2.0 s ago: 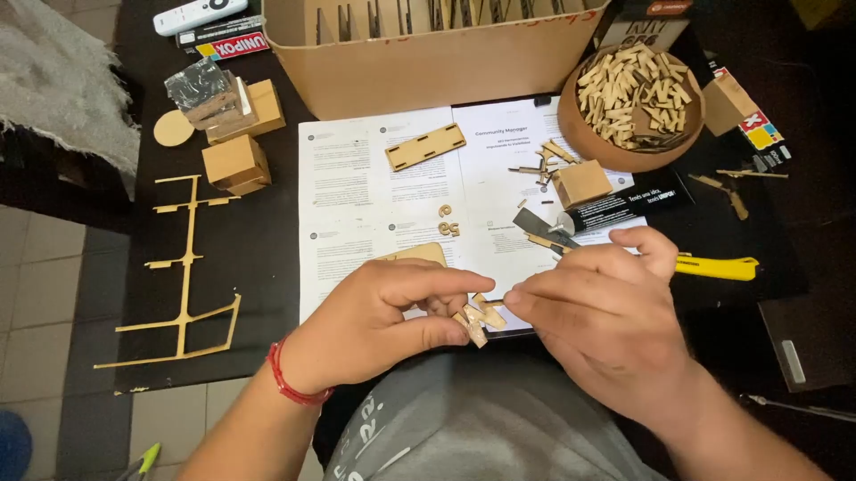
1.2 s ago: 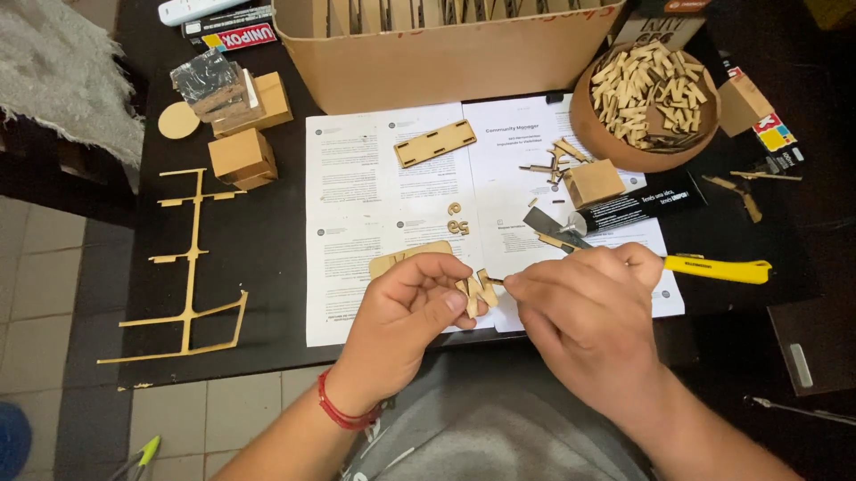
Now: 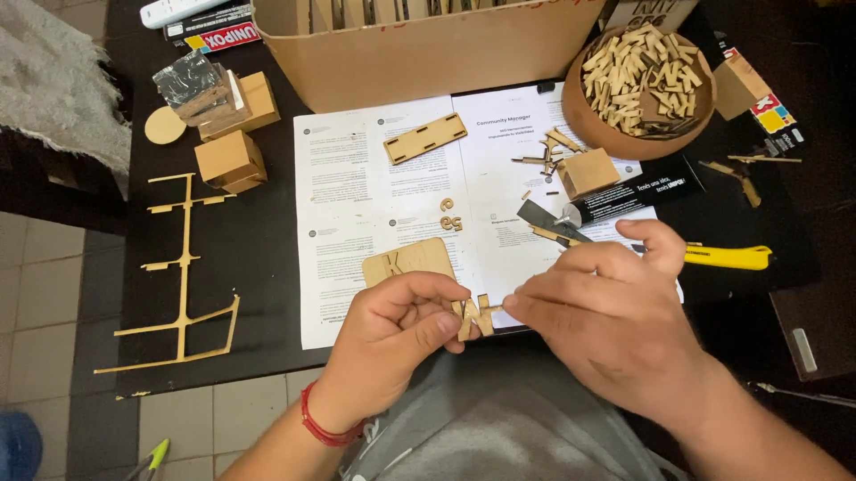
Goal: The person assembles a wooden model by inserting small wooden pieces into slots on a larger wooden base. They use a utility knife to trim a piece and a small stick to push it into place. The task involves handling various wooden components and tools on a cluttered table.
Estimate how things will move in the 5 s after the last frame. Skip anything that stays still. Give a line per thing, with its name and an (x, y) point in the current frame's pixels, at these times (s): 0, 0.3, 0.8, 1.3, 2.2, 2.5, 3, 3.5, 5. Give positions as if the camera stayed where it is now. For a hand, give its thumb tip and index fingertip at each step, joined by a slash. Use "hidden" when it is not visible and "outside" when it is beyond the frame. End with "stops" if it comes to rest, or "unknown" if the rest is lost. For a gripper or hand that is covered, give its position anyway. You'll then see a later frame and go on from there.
wooden letter M: (472, 318) (472, 317) (468, 311) (471, 311) (467, 300) (473, 308) (470, 304) (473, 310) (466, 304)
thin wooden applicator stick: (496, 309) (496, 315) (491, 327) (498, 353) (508, 319) (512, 299) (490, 322) (480, 295) (470, 313)
left hand: (457, 317)/(467, 296) (454, 318)/(464, 297) (451, 313)/(461, 293) (452, 309)/(463, 291) (453, 327)/(454, 279) (460, 332)/(460, 282) (464, 338)/(451, 281) (467, 343)/(453, 286) (463, 339)/(441, 291)
right hand: (536, 297)/(511, 310) (533, 301)/(511, 315) (522, 314)/(509, 323) (520, 335)/(507, 347) (534, 315)/(527, 310) (537, 297)/(537, 290) (526, 337)/(509, 316) (523, 298)/(497, 292) (502, 340)/(482, 322)

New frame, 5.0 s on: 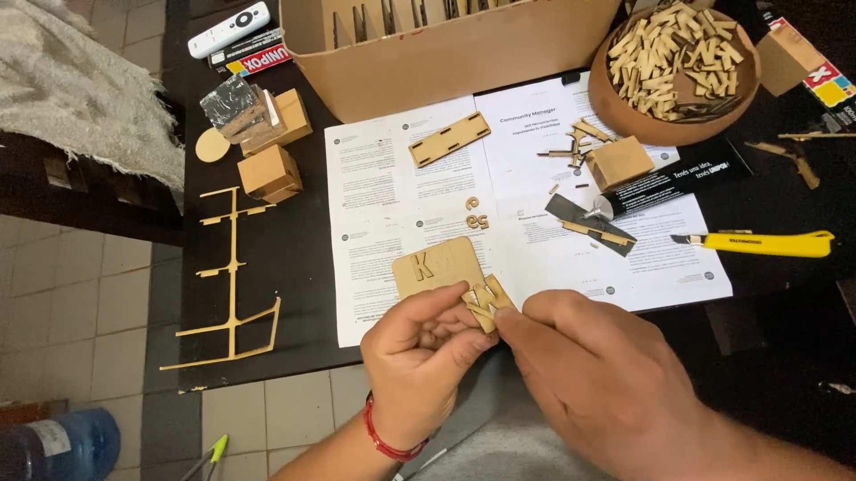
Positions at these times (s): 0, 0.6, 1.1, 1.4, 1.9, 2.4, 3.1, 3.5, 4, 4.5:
wooden letter M: (488, 302) (490, 305) (485, 306) (482, 303) (485, 306) (487, 310) (475, 309) (477, 309) (477, 307) (499, 340)
thin wooden applicator stick: (490, 310) (497, 331) (508, 333) (520, 332) (513, 328) (513, 337) (576, 318) (570, 307) (531, 310) (509, 313)
left hand: (487, 337)/(462, 289) (486, 338)/(456, 292) (485, 337)/(456, 298) (488, 334)/(454, 300) (489, 339)/(455, 302) (492, 342)/(457, 305) (477, 338)/(445, 305) (477, 337)/(451, 300) (473, 337)/(452, 291) (479, 361)/(485, 305)
right hand: (523, 337)/(501, 319) (542, 352)/(518, 332) (555, 354)/(527, 330) (557, 345)/(535, 327) (546, 336)/(525, 321) (558, 361)/(531, 332) (611, 321)/(594, 308) (590, 315)/(579, 305) (560, 314)/(548, 302) (531, 293)/(519, 295)

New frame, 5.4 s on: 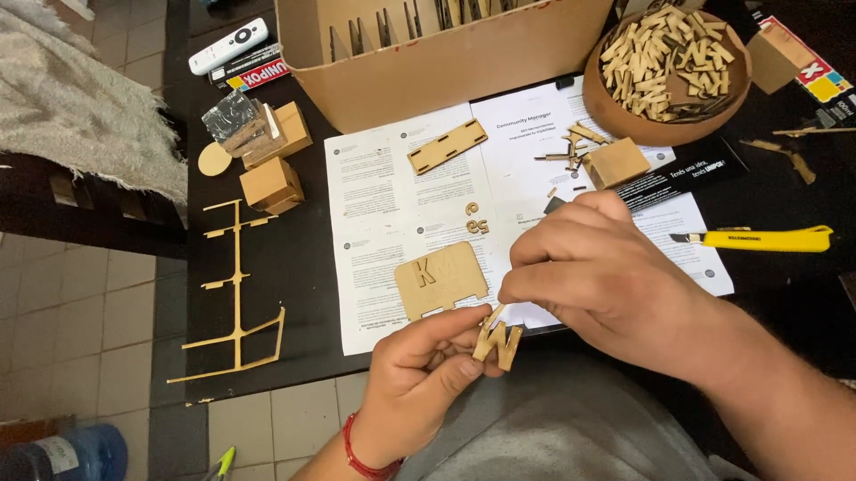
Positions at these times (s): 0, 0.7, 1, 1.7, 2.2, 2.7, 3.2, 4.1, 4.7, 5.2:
wooden letter M: (498, 343) (503, 342) (507, 344) (424, 316) (432, 296) (430, 298) (445, 275) (436, 273) (435, 271) (433, 267)
thin wooden applicator stick: (496, 314) (507, 304) (513, 299) (524, 252) stops
tabbed wooden plaque with letter K: (441, 279) (441, 279) (441, 279) (441, 279) (441, 279) (441, 279) (433, 282) (450, 299) stops
left hand: (479, 365)/(485, 313) (483, 365)/(487, 310) (489, 365)/(494, 311) (420, 346)/(406, 303) (414, 312)/(425, 288) (418, 308)/(437, 306) (399, 301)/(394, 280) (418, 288)/(414, 263) (416, 280)/(419, 271) (413, 274)/(422, 272)
right hand: (527, 275)/(511, 299) (530, 278)/(519, 290) (530, 278)/(518, 284) (551, 275)/(538, 269) (473, 317)/(464, 322) (444, 301)/(430, 303) (470, 285)/(449, 259) (458, 289)/(445, 267) (460, 293)/(443, 265) (456, 282)/(447, 264)

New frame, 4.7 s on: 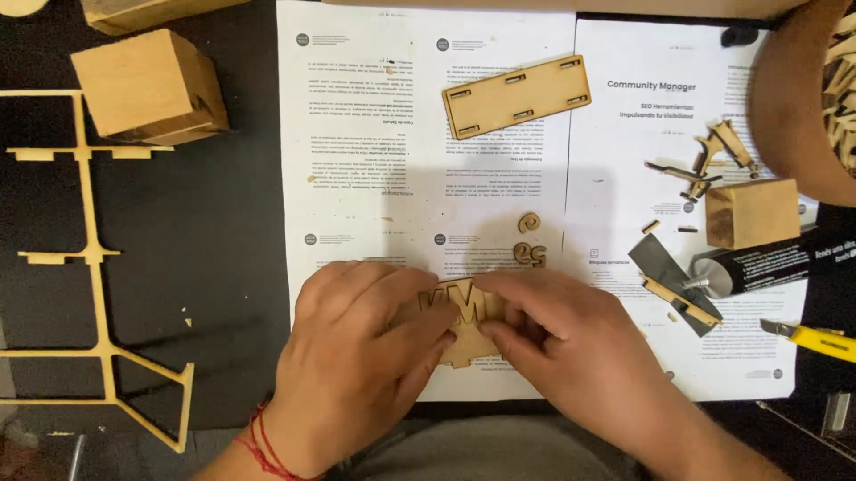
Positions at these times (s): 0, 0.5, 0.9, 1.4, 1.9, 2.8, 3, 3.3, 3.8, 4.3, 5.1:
tabbed wooden plaque with letter K: (457, 323) (462, 321) (463, 320) (464, 319) (464, 320) (454, 316) (453, 317) (452, 315) (451, 313) (455, 303) (446, 306)
left hand: (441, 324)/(449, 313) (440, 319)/(453, 315) (445, 323)/(456, 316) (444, 325)/(455, 311) (446, 319)/(450, 290) (424, 310)/(436, 304) (418, 306)/(446, 300) (432, 300)/(445, 306) (427, 293)/(446, 306) (432, 280)/(445, 304) (408, 298)/(415, 308)
right hand: (489, 331)/(472, 283) (492, 321)/(485, 294) (490, 317)/(483, 288) (496, 317)/(487, 297) (489, 322)/(484, 296) (473, 336)/(465, 332) (473, 334)/(463, 332) (472, 332)/(453, 324) (472, 329)/(453, 322) (484, 297)/(476, 293) (475, 322)/(460, 331)

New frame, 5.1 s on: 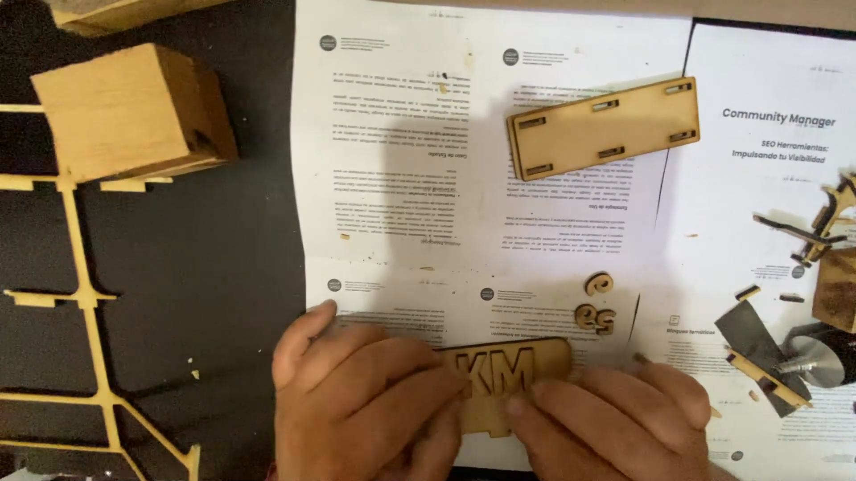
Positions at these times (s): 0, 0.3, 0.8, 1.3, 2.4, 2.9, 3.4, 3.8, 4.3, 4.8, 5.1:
thin wooden applicator stick: (642, 359) (642, 359) (642, 359) (642, 359) (642, 359) (642, 359) (687, 364) (664, 322) (748, 349) (747, 357) (748, 338)
tabbed wooden plaque with letter K: (498, 387) (493, 390) (490, 384) (491, 384) (500, 380) (518, 450) outside outside stops
left hand: (452, 377)/(462, 395) (482, 367)/(476, 381) (476, 353)/(471, 390) (477, 356)/(470, 388) (453, 367)/(466, 399) (471, 445)/(471, 451) outside outside outside outside outside
right hand: (528, 400)/(510, 408) (542, 386)/(499, 389) (519, 371)/(499, 373) (517, 372)/(502, 381) (565, 386)/(565, 394) outside (766, 461)/(756, 440) (733, 390)/(735, 414) (814, 426)/(805, 411) (820, 428)/(799, 429) (811, 406)/(792, 408)

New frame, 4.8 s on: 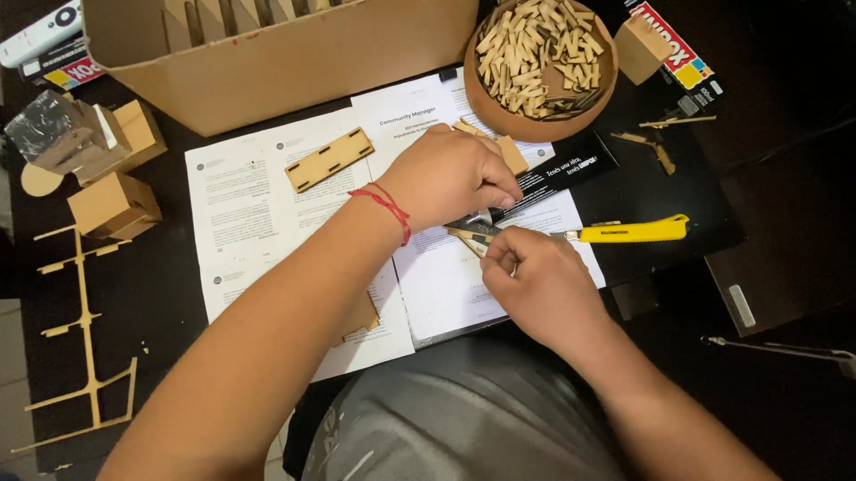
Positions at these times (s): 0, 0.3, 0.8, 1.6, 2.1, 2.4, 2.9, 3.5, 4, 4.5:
thin wooden applicator stick: (476, 249) (474, 239) (473, 236) (474, 235) (476, 237) (477, 238) (478, 239) (493, 238) (490, 244) (497, 245)
left hand: (514, 204)/(516, 199) (502, 185)/(514, 184) (445, 229)/(450, 208) (458, 191)/(471, 186) (520, 205)/(523, 206) (517, 205)/(517, 204) (520, 206)/(520, 206) (506, 147)/(504, 176) (450, 239)/(452, 211) (457, 200)/(468, 193)
right hand: (498, 259)/(494, 267) (492, 251)/(492, 260) (491, 254)/(489, 259) (494, 255)/(493, 260) (494, 255)/(492, 259) (496, 256)/(491, 260) (497, 250)/(494, 253) (508, 252)/(506, 249) (514, 258)/(511, 254) (520, 257)/(521, 258)

